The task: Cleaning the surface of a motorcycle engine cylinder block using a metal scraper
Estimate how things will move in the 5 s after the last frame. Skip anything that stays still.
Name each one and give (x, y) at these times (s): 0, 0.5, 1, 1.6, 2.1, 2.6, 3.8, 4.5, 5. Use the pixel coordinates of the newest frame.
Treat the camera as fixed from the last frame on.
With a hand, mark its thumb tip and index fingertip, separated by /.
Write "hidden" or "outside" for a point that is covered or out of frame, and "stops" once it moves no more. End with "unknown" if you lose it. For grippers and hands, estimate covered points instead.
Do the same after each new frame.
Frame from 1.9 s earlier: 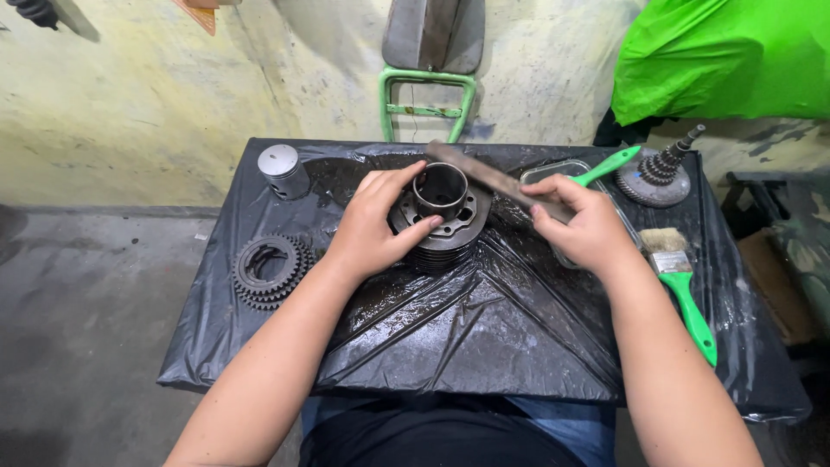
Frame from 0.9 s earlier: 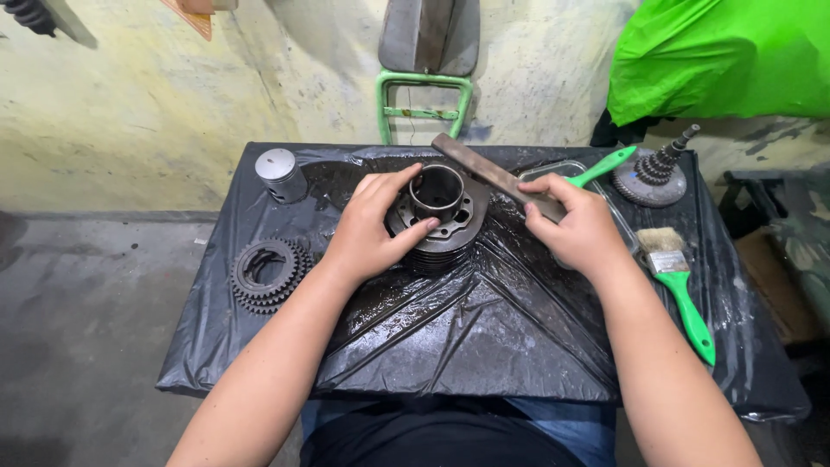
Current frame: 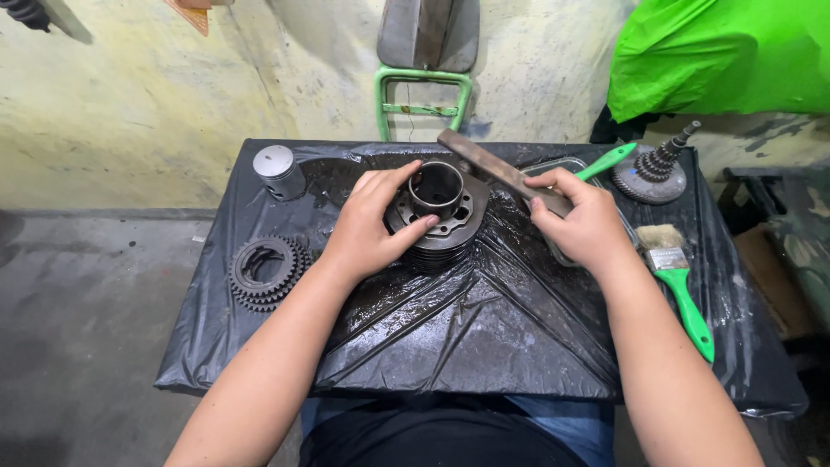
flat metal scraper: (506, 173) (496, 183) (498, 179) (499, 181) (493, 188) (509, 188) (514, 190) (524, 187) (511, 187)
right hand: (535, 207)/(528, 186) (529, 214)/(520, 194) (531, 211)/(521, 191) (532, 210)/(523, 191) (529, 214)/(519, 195) (550, 213)/(538, 195) (562, 217)/(547, 196) (570, 193)/(554, 192) (550, 204)/(538, 199)

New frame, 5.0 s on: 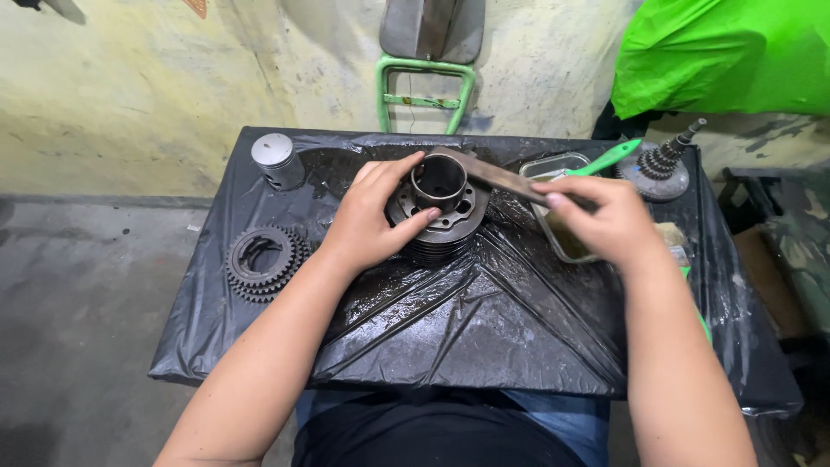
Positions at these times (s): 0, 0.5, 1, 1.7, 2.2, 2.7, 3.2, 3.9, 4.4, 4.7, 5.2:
flat metal scraper: (512, 180) (475, 172) (486, 175) (475, 174) (500, 171) (523, 184) (509, 184) (519, 185) (518, 182) (480, 175) (497, 181)
left hand: (435, 213)/(423, 151) (437, 211)/(425, 150) (436, 211)/(424, 151) (431, 213)/(425, 156) (449, 208)/(431, 173) (443, 209)/(438, 181) (436, 215)/(434, 190) (442, 214)/(434, 194) (444, 216)/(447, 175) (460, 212)/(467, 152) (465, 214)/(463, 160)
right hand: (551, 198)/(539, 192) (505, 214)/(494, 189) (523, 210)/(511, 191) (511, 211)/(499, 193) (543, 194)/(529, 182) (569, 204)/(554, 193) (562, 205)/(544, 194) (572, 203)/(551, 194) (570, 202)/(552, 193) (518, 200)/(499, 189) (540, 201)/(526, 191)

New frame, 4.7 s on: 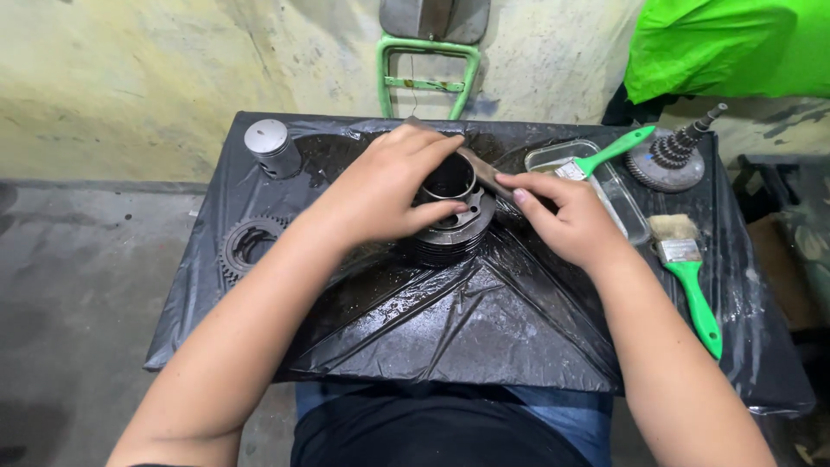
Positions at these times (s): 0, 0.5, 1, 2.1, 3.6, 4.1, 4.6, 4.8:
flat metal scraper: (479, 166) (496, 172) (526, 176) (517, 172) (489, 165) (488, 164) (489, 166) (498, 173)
finned engine cylinder block: (446, 209) (447, 205) (454, 210) (454, 197) (441, 187) stops
left hand: (455, 207)/(463, 142) (461, 208)/(459, 151) (494, 193)/(456, 160) (472, 199)/(461, 140) (451, 186)/(440, 171) stops
right hand: (518, 192)/(498, 181) (542, 194)/(527, 183) (580, 188)/(561, 183) (556, 202)/(539, 182) (500, 237)/(494, 175) (490, 237)/(493, 175) (494, 239)/(494, 178) (521, 235)/(507, 180)

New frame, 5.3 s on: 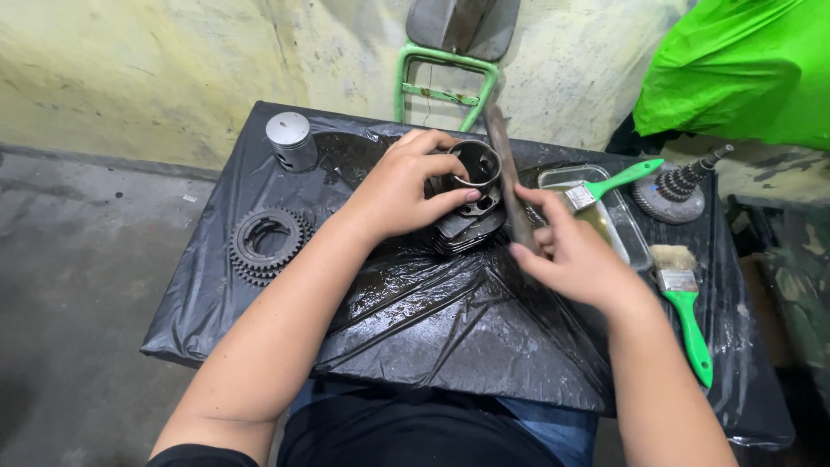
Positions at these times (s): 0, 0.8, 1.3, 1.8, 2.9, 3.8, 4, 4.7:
flat metal scraper: (510, 182) (527, 202) (527, 201) (524, 201) (531, 203) (513, 183) (521, 191) (519, 182)
right hand: (518, 253)/(516, 192) (551, 254)/(542, 220) (558, 254)/(544, 214) (552, 256)/(541, 218) (556, 255)/(547, 214) (527, 251)/(528, 204) (543, 254)/(540, 214) (535, 246)/(535, 207)

